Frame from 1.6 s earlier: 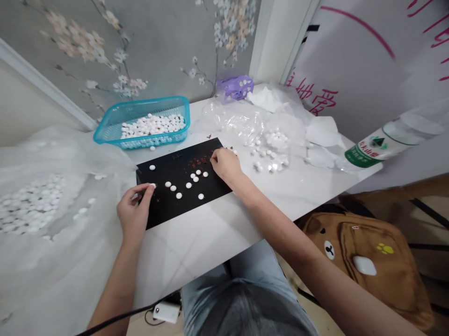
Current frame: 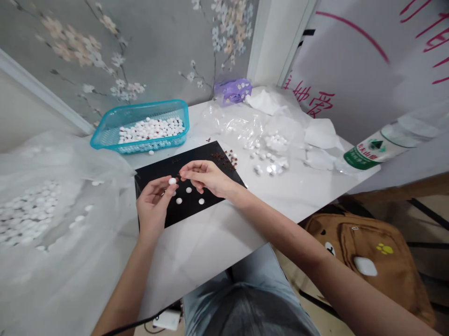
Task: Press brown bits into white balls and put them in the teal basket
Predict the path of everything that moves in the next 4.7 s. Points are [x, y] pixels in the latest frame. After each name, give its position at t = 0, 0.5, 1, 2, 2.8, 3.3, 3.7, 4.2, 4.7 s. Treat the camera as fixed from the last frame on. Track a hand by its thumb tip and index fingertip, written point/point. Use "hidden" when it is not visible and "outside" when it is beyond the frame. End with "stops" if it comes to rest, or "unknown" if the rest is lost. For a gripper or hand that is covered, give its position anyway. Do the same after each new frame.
white ball: [173, 181] [174, 182] [174, 182] [172, 188] [162, 196] stops
white ball: [151, 152] [151, 152] [151, 152] [151, 152] [151, 152] [151, 152] [158, 160] [168, 170] [179, 181]
left hand: [175, 185]/[170, 178] [177, 187]/[172, 180] [177, 186]/[172, 182] [177, 191]/[171, 186] [164, 184]/[163, 181] [160, 166]/[160, 163] [156, 157]/[158, 153] [147, 158]/[146, 157] [180, 185]/[177, 181]
right hand: [181, 173]/[180, 173] [176, 179]/[180, 182] [175, 179]/[180, 181] [173, 186]/[181, 180] [205, 168]/[202, 163] [200, 168]/[196, 167] [206, 162]/[204, 163] [207, 162]/[203, 164] [200, 166]/[199, 165]

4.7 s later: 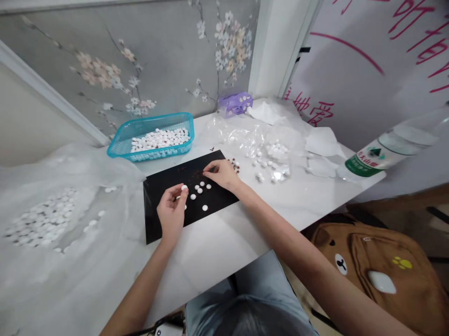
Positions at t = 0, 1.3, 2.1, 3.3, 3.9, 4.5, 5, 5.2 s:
white ball: [184, 188] [186, 188] [184, 189] [173, 193] [173, 193] hidden hidden hidden
handful of white balls: hidden hidden hidden hidden [180, 197] [196, 193] [208, 192] [208, 191]
left hand: [186, 191]/[183, 187] [186, 190]/[183, 190] [184, 191]/[181, 190] [173, 195]/[175, 192] [178, 210]/[174, 188] [206, 201]/[195, 183] [220, 198]/[205, 183] [218, 194]/[205, 182]
right hand: [204, 173]/[204, 172] [186, 184]/[187, 186] [184, 192]/[184, 190] [204, 168]/[203, 167] [199, 187]/[200, 178] [202, 174]/[203, 175] [205, 172]/[205, 173] [206, 172]/[206, 174]

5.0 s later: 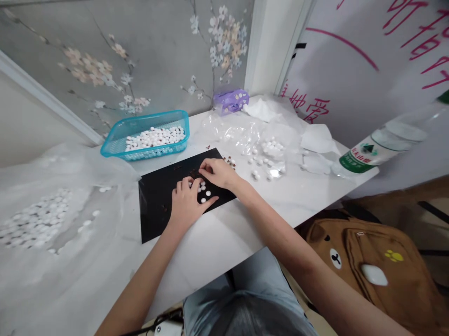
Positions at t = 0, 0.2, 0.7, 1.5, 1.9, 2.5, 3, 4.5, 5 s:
handful of white balls: [203, 190] [203, 189] [201, 192] [143, 155] hidden hidden hidden hidden hidden
white ball: hidden hidden hidden [171, 173] [189, 174] [182, 170] [135, 114] hidden hidden
left hand: [215, 196]/[200, 182] [214, 192]/[201, 181] [205, 189]/[203, 189] [142, 138]/[148, 144] unknown
right hand: [200, 171]/[201, 172] [202, 171]/[201, 172] [203, 171]/[203, 172] [204, 170]/[203, 173] [193, 177]/[191, 173] [186, 175]/[183, 171] [191, 172]/[190, 164] [196, 175]/[193, 170] [196, 175]/[193, 170]

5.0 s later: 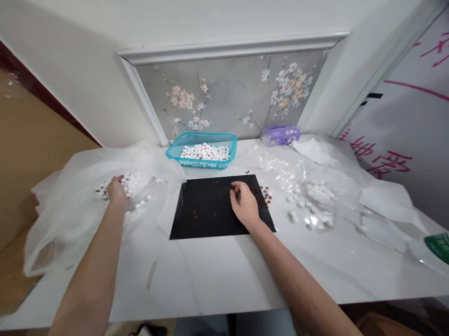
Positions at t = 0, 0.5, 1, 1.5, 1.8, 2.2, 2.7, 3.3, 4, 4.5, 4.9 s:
handful of white balls: hidden hidden hidden hidden [124, 184] [122, 183] [165, 187] [195, 197] [199, 201] [200, 203] [201, 205]
right hand: [233, 191]/[232, 185] [233, 191]/[231, 186] [233, 191]/[232, 186] [233, 191]/[231, 185] [233, 191]/[231, 185] [233, 190]/[231, 186] [223, 198]/[219, 196] [199, 213]/[198, 213] [213, 204]/[209, 203] [215, 202]/[212, 201] [214, 199]/[214, 198]

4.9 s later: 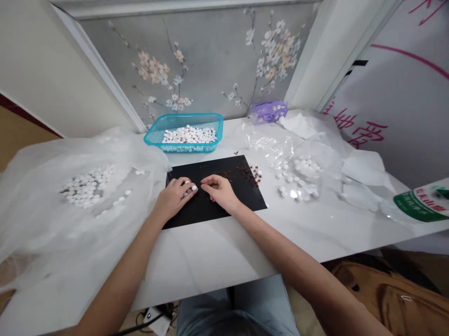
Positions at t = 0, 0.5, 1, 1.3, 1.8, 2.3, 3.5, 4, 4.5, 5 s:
white ball: [194, 188] [197, 189] [199, 189] [199, 190] [198, 191] [203, 194] stops
left hand: [195, 192]/[194, 188] [197, 192]/[197, 188] [199, 193]/[200, 188] [199, 193]/[200, 187] [199, 193]/[199, 188] [203, 198]/[207, 189] [203, 196]/[203, 193] stops
right hand: [202, 186]/[202, 184] [202, 187]/[204, 182] [203, 187]/[204, 183] [202, 187]/[204, 183] [201, 187]/[203, 184] [207, 192]/[208, 189] stops

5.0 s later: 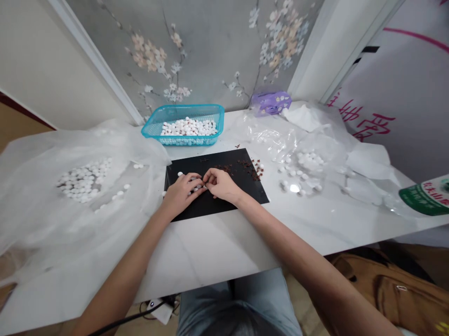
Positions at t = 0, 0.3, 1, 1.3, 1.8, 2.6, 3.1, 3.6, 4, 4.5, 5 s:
right hand: [209, 187]/[205, 182] [208, 189]/[204, 181] [204, 185]/[208, 177] [204, 188]/[211, 180] [225, 166]/[227, 165] [229, 168]/[228, 170] [229, 171]/[229, 171] [228, 164]/[226, 165] [218, 168]/[216, 169] [211, 177]/[204, 177] [207, 179]/[202, 177]

